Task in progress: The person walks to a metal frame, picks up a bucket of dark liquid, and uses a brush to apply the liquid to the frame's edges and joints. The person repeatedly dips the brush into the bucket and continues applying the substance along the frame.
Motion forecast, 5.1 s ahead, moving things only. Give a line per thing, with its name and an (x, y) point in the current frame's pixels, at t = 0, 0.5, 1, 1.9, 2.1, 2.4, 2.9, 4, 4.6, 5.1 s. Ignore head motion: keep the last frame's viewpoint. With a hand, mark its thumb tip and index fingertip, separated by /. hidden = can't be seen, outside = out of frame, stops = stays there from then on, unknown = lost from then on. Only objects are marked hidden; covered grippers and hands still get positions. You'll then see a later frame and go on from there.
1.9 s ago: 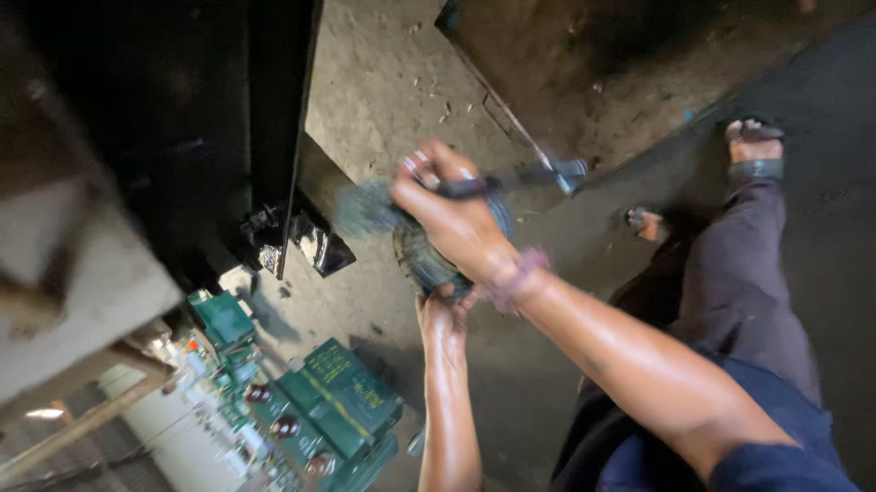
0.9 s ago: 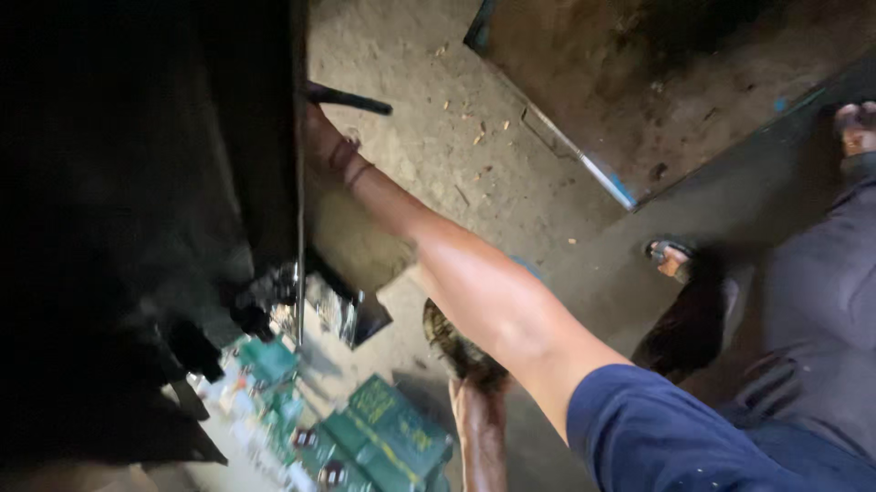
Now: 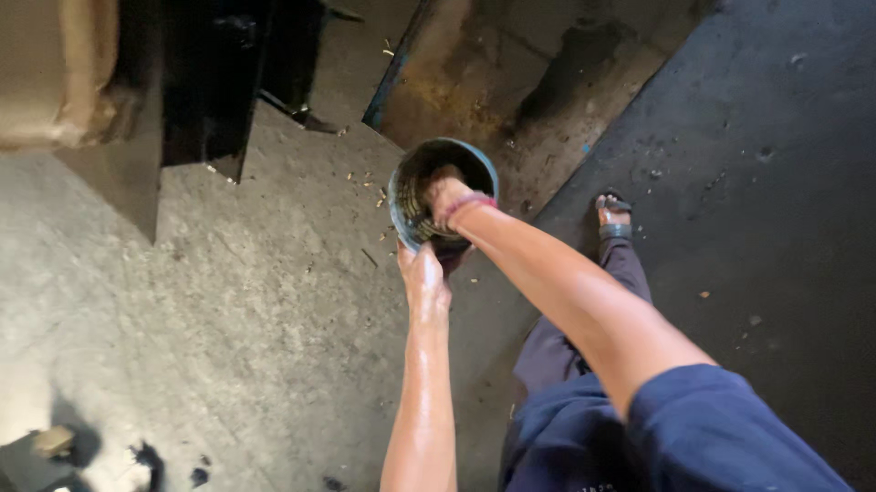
small blue bucket: (442, 195) (406, 207) (400, 239) (398, 247) (404, 233) (407, 228) (404, 252) (387, 211) (379, 238) (379, 252)
black-handled paintbrush: (441, 184) (397, 106) (254, 74) (525, 86) (485, 90) (447, 155) (360, 97) (440, 151) (361, 105) (374, 92)
left hand: (435, 237)/(418, 214) (393, 254)/(383, 237) (379, 284)/(374, 277) (387, 283)/(376, 249) (395, 273)/(386, 240) (401, 267)/(392, 236) (394, 295)/(383, 274) (389, 235)/(377, 217) (369, 273)/(354, 269) (364, 300)/(353, 290)
right hand: (422, 219)/(421, 204) (365, 70)/(350, 55) (256, 62)/(254, 46) (467, 67)/(477, 33) (454, 82)/(457, 67) (400, 139)/(406, 129) (332, 93)/(316, 96) (397, 163)/(392, 161) (305, 103)/(293, 97) (244, 83)/(235, 72)

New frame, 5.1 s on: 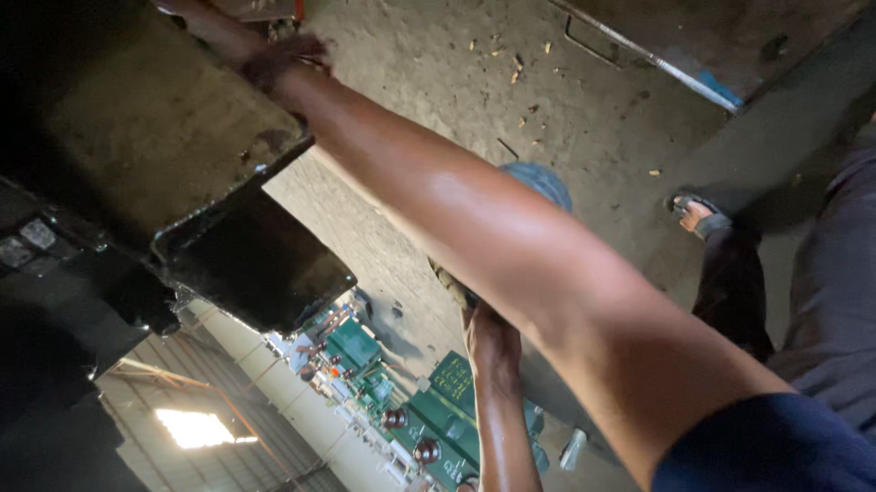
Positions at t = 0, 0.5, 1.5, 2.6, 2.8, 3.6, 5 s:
small blue bucket: (509, 219) (505, 256) (499, 157) (363, 134) (371, 141) outside outside
black-handled paintbrush: (454, 51) outside (443, 336) (348, 159) (390, 111) hidden hidden
left hand: (493, 291)/(479, 273) (502, 303)/(486, 271) (478, 214)/(451, 154) (340, 138)/(303, 74) (333, 147)/(316, 86) (224, 22)/outside outside
right hand: (254, 68)/(242, 41) (378, 41)/(364, 49) (391, 273)/(379, 276) (351, 159)/(330, 137) (376, 122)/(385, 98) (264, 32)/outside (388, 60)/(417, 37)

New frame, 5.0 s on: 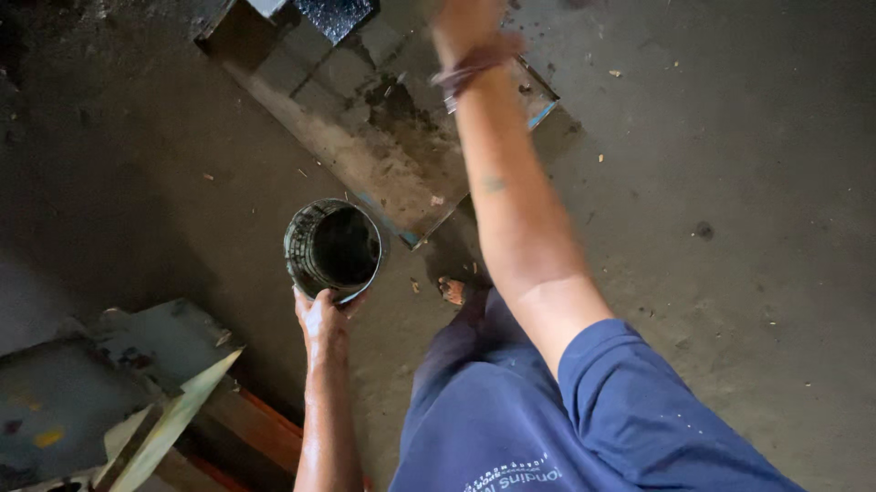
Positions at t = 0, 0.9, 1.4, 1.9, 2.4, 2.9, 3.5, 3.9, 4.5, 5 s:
small blue bucket: (334, 250) (326, 279) (371, 212) (365, 166) (332, 249) (353, 238) (355, 189) (324, 182) (271, 140) (239, 111)
black-handled paintbrush: hidden hidden (393, 209) (488, 66) (493, 49) (495, 6) (372, 207) (413, 173) (369, 126) (349, 135)
left hand: (333, 294)/(312, 263) (327, 320)/(298, 289) (360, 253)/(333, 214) (357, 219)/(327, 181) (340, 288)/(309, 260) (356, 289)/(322, 255) (329, 231)/(297, 187) (291, 220)/(272, 171) (236, 178)/(223, 128) (194, 119)/(208, 68)
right hand: outside outside/(401, 3) (387, 215)/(388, 201) (447, 52)/(431, 48) (445, 39)/outside outside (355, 209)/(364, 191) (380, 151)/(385, 142) (358, 42)/(371, 46) (351, 54)/(365, 66)

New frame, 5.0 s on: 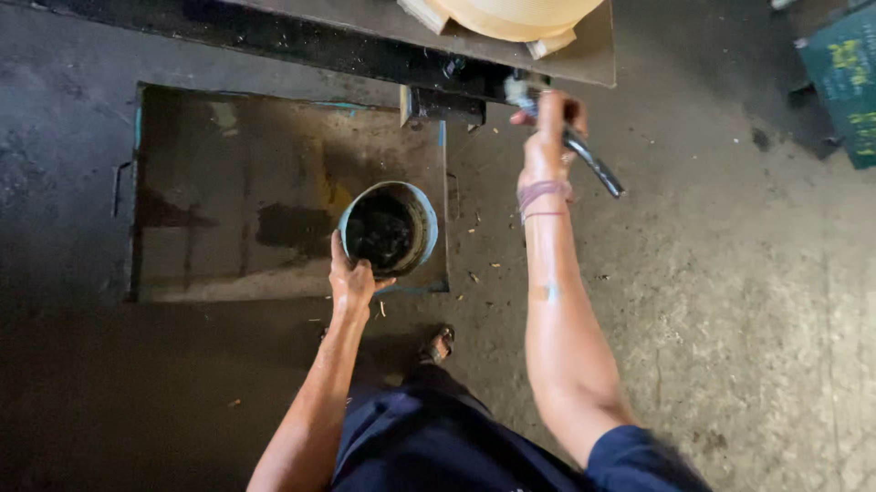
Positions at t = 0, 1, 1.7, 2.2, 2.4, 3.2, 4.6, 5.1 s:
small blue bucket: (387, 230) (355, 218) (348, 205) (322, 236) (296, 243) (328, 239) (307, 198) (251, 213)
black-handled paintbrush: (561, 133) (421, 158) (497, 148) (560, 117) (570, 122) (511, 130) (454, 96) (487, 93)
left hand: (364, 260)/(341, 224) (325, 250)/(301, 211) (322, 241)/(291, 208) (302, 274)/(278, 240) (282, 288)/(253, 250) (310, 274)/(287, 236) (268, 230)/(249, 183) (215, 248)/(194, 205)
right hand: (545, 92)/(542, 97) (397, 136)/(399, 142) (466, 136)/(481, 130) (519, 80)/(530, 86) (565, 89)/(571, 92) (502, 78)/(508, 92) (417, 57)/(433, 62) (431, 57)/(442, 67)

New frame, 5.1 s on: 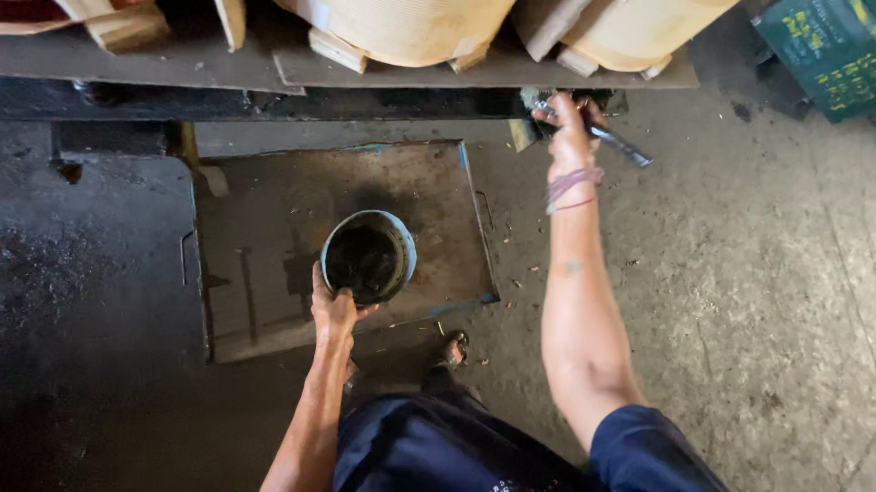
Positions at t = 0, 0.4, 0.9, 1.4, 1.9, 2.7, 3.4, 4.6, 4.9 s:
small blue bucket: (368, 257) (360, 258) (350, 257) (358, 251) (351, 245) (311, 267) (333, 247) (344, 244) (341, 243)
black-handled paintbrush: (582, 123) (524, 139) (504, 142) (364, 269) (460, 162) (364, 156) (352, 271) (475, 148) (567, 148)
left hand: (347, 292)/(318, 259) (337, 294)/(308, 262) (325, 291)/(297, 256) (329, 288)/(304, 248) (320, 282)/(301, 239) (288, 300)/(263, 265) (308, 278)/(283, 242) (327, 283)/(307, 249) (324, 279)/(304, 248)
right hand: (528, 102)/(540, 108) (520, 106)/(531, 118) (468, 103)/(478, 106) (353, 269)/(357, 260) (443, 132)/(456, 126) (337, 134)/(342, 125) (341, 269)/(349, 257) (470, 143)/(479, 140) (540, 105)/(544, 125)

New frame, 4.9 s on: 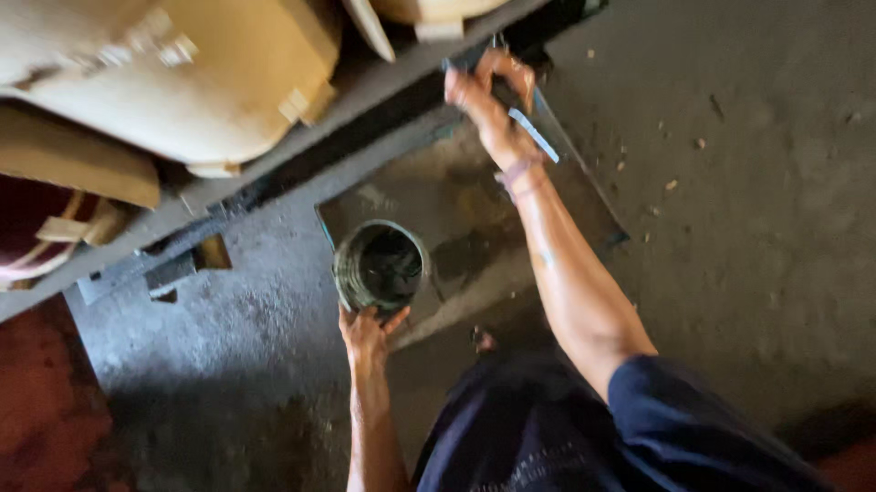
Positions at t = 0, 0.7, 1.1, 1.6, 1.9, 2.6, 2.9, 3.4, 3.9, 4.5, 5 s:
small blue bucket: (381, 268) (376, 270) (370, 288) (389, 279) (390, 292) (426, 260) (453, 241) (463, 217) (421, 256) (364, 312) (308, 320)
black-handled paintbrush: (504, 107) (357, 191) (499, 107) (595, 41) (661, 40) (553, 47) (485, 218) (523, 137) (539, 85) (370, 174) (307, 290)
left hand: (373, 304)/(352, 283) (366, 305)/(351, 280) (363, 320)/(344, 295) (381, 311)/(364, 286) (386, 318)/(367, 298) (417, 290)/(395, 268) (438, 270)/(409, 242) (449, 259)/(416, 233) (415, 297)/(388, 273) (352, 346)/(327, 319) (292, 354)/(267, 325)
right hand: (445, 83)/(463, 98) (330, 170)/(347, 173) (434, 111)/(445, 116) (553, 13)/(575, 29) (608, 1)/(628, 16) (533, 23)/(546, 37) (472, 208)/(478, 206) (493, 141)/(495, 141) (516, 65)/(525, 62) (354, 146)/(358, 140) (268, 284)/(274, 281)

